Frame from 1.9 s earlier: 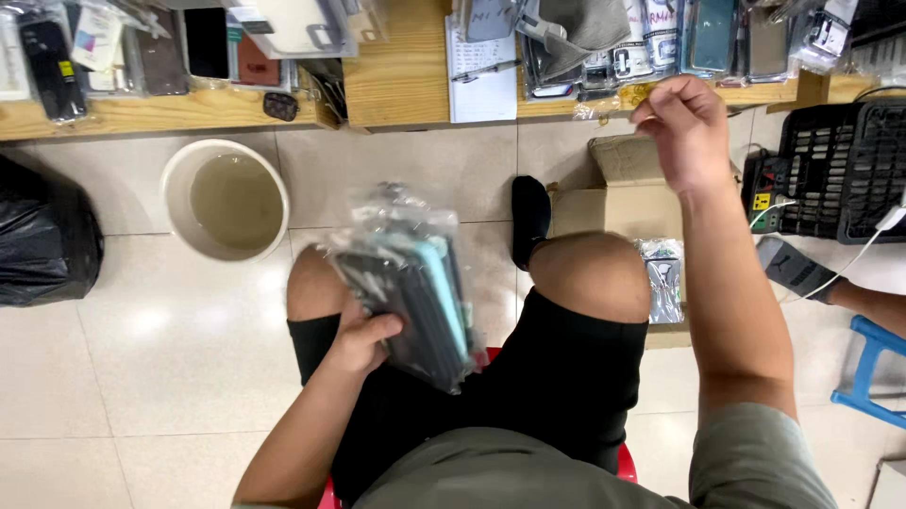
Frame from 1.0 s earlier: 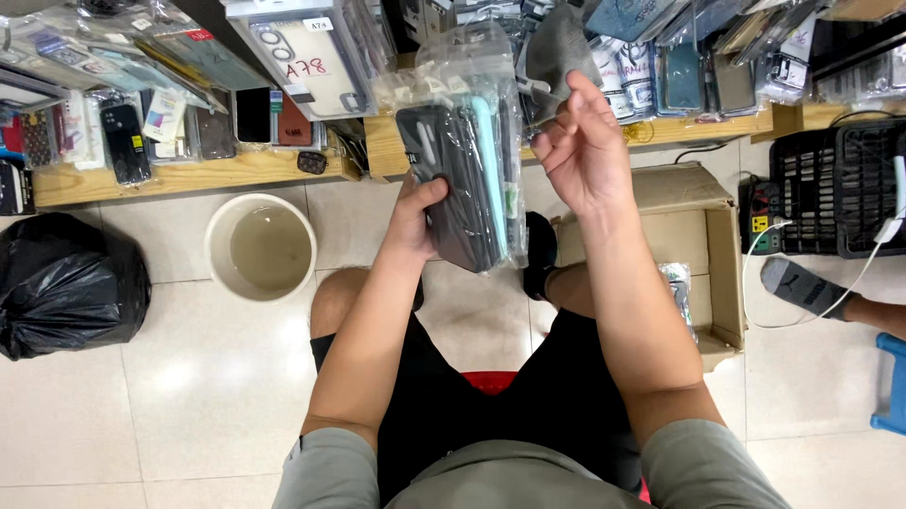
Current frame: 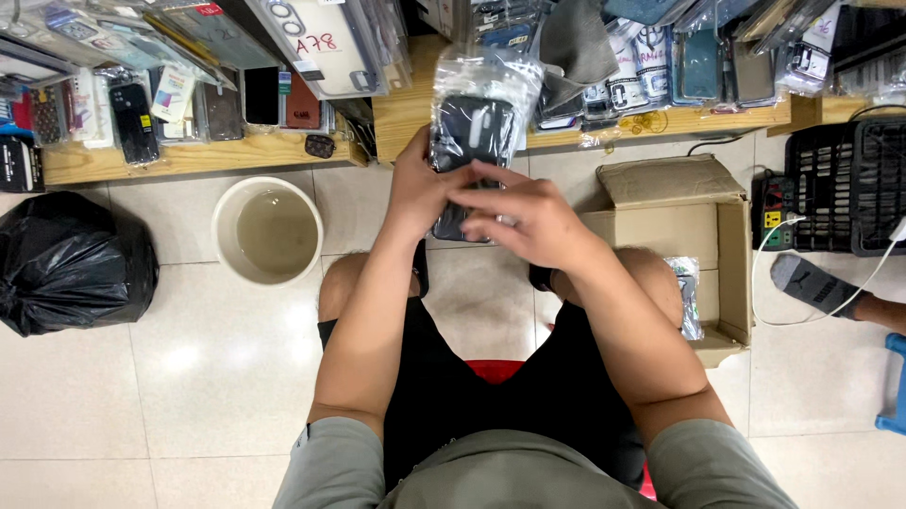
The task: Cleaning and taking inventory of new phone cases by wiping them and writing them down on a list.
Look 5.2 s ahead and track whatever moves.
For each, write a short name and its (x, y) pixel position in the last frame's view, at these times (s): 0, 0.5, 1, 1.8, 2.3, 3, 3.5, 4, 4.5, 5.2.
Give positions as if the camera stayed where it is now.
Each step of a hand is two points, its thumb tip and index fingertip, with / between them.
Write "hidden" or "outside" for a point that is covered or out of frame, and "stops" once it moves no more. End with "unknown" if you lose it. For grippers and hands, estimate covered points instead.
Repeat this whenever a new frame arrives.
bundle of plastic-wrapped phone cases: (474, 153) (457, 147) (471, 149) (466, 151) (429, 150) (434, 139) (447, 133) (464, 149) (583, 200) (748, 303)
yellow rubber band: (510, 145) (474, 158) (473, 167) (459, 172) (439, 172) (441, 150) (450, 150) (474, 169) (557, 214) hidden
left hand: (490, 174)/(461, 132) (476, 162)/(449, 133) (446, 138)/(426, 95) (435, 136)/(430, 106) (376, 133)/(404, 111) (467, 166)/(429, 112) (477, 166)/(425, 99) (445, 153)/(445, 116) (559, 222)/(548, 172) (511, 272)/(512, 237)
right hand: (467, 220)/(458, 195) (526, 141)/(530, 110) (491, 139)/(488, 116) (475, 158)/(498, 110) (453, 229)/(502, 134) (441, 204)/(476, 146) (453, 200)/(487, 132) (475, 181)/(510, 116) (580, 202)/(590, 172) (748, 314)/(768, 308)

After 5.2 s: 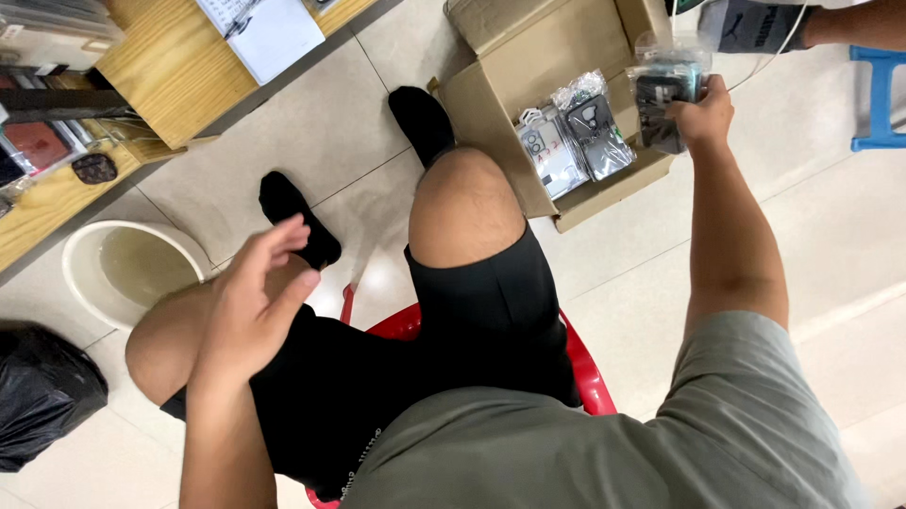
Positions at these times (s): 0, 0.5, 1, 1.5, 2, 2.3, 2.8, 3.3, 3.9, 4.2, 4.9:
bundle of plastic-wrapped phone cases: (665, 99) (634, 99) (627, 99) (625, 100) (621, 88) stops
white lined notebook: (262, 25) (262, 25) (262, 25) (262, 25) (262, 25) (262, 25) (262, 25) (262, 25) (203, 181) (142, 99) (204, 56)
clear ballpoint pen: (243, 17) (243, 17) hidden hidden hidden hidden (239, 21) (290, 50) (117, 312) (69, 295) outside
left hand: (310, 269)/(298, 217) (337, 271)/(327, 240) (352, 273)/(339, 242) (354, 275)/(344, 243) (357, 276)/(350, 240) (379, 282)/(365, 240) (387, 290)/(370, 251) (367, 302)/(358, 256) (144, 255)/(188, 201) (126, 244)/(71, 181) (164, 180)/(82, 94)
right hand: (670, 111)/(690, 93) (645, 106)/(646, 91) (649, 99)/(639, 90) (647, 98)/(647, 91) (598, 84)/(602, 88) (483, 38)/(471, 35) (274, 28)/(269, 27) (306, 44)/(297, 39) (231, 256)/(228, 250) (243, 351)/(203, 280) (144, 136)/(129, 102)

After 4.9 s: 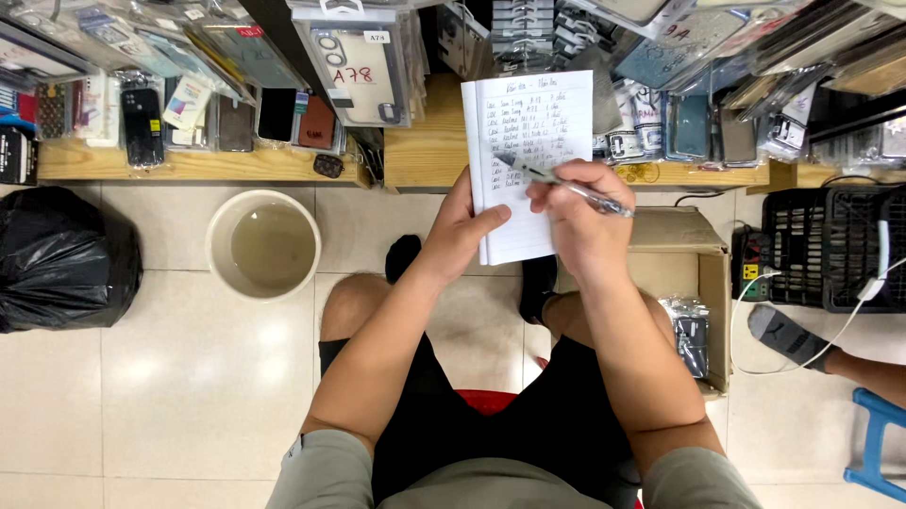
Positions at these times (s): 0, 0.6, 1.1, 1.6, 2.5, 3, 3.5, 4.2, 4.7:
white lined notebook: (528, 164) (543, 182) (548, 186) (547, 188) (548, 188) (533, 186) stops
clear ballpoint pen: (563, 185) (571, 254) (564, 268) (564, 267) (567, 268) (582, 263) (565, 264) stops
left hand: (507, 207)/(496, 149) (516, 232)/(506, 156) (515, 239)/(505, 158) (515, 240)/(505, 159) (514, 240)/(505, 159) (497, 236)/(486, 152) stops
right hand: (564, 187)/(562, 171) (517, 226)/(529, 224) (518, 229)/(525, 240) (518, 228)/(525, 242) (522, 224)/(527, 242) (537, 229)/(535, 227) (514, 221)/(518, 235) (519, 221)/(525, 240) (523, 217)/(528, 241)

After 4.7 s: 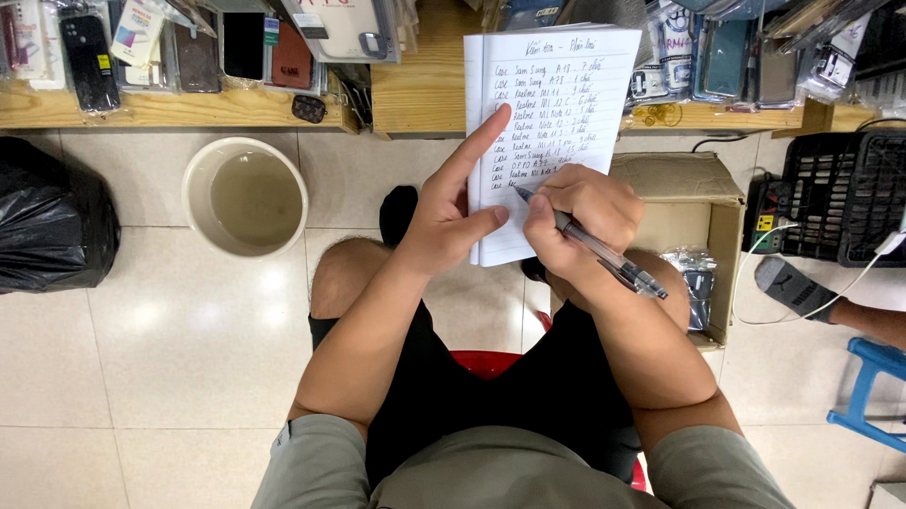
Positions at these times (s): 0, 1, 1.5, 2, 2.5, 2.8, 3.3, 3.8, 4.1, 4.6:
white lined notebook: (546, 144) (542, 141) (541, 143) (542, 142) (537, 140) (536, 140) (534, 141) (528, 138) stops
clear ballpoint pen: (590, 242) (603, 234) (599, 236) (604, 236) (612, 234) (611, 233) (618, 234) (632, 227) (626, 226) (635, 229)
left hand: (505, 205)/(499, 107) (499, 204)/(494, 102) (498, 204)/(493, 101) (497, 204)/(491, 103) (491, 203)/(480, 98) (492, 203)/(482, 98) (489, 205)/(478, 97) (486, 202)/(472, 93) stops
right hand: (536, 183)/(540, 211) (545, 181)/(549, 204) (540, 182)/(545, 205) (546, 179)/(555, 207) (555, 181)/(561, 204) (554, 179)/(557, 202) (562, 180)/(567, 203) (570, 175)/(579, 203) (569, 171)/(577, 199) (576, 179)/(582, 203)

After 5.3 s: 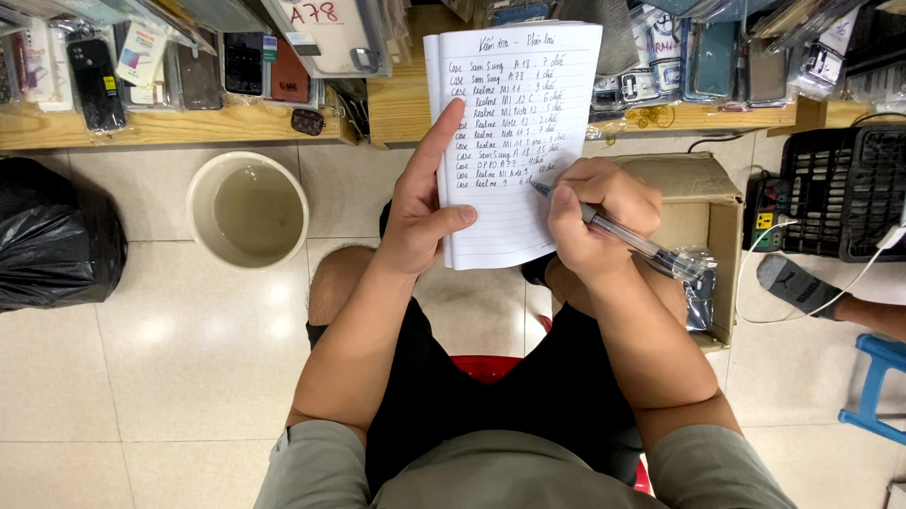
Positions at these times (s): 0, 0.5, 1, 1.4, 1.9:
clear ballpoint pen: (616, 230) (623, 229) (625, 228) (627, 223) (636, 212)
right hand: (560, 179)/(569, 205) (564, 177)/(574, 205) (567, 176)/(578, 207) (571, 171)/(581, 205) (575, 162)/(579, 193)

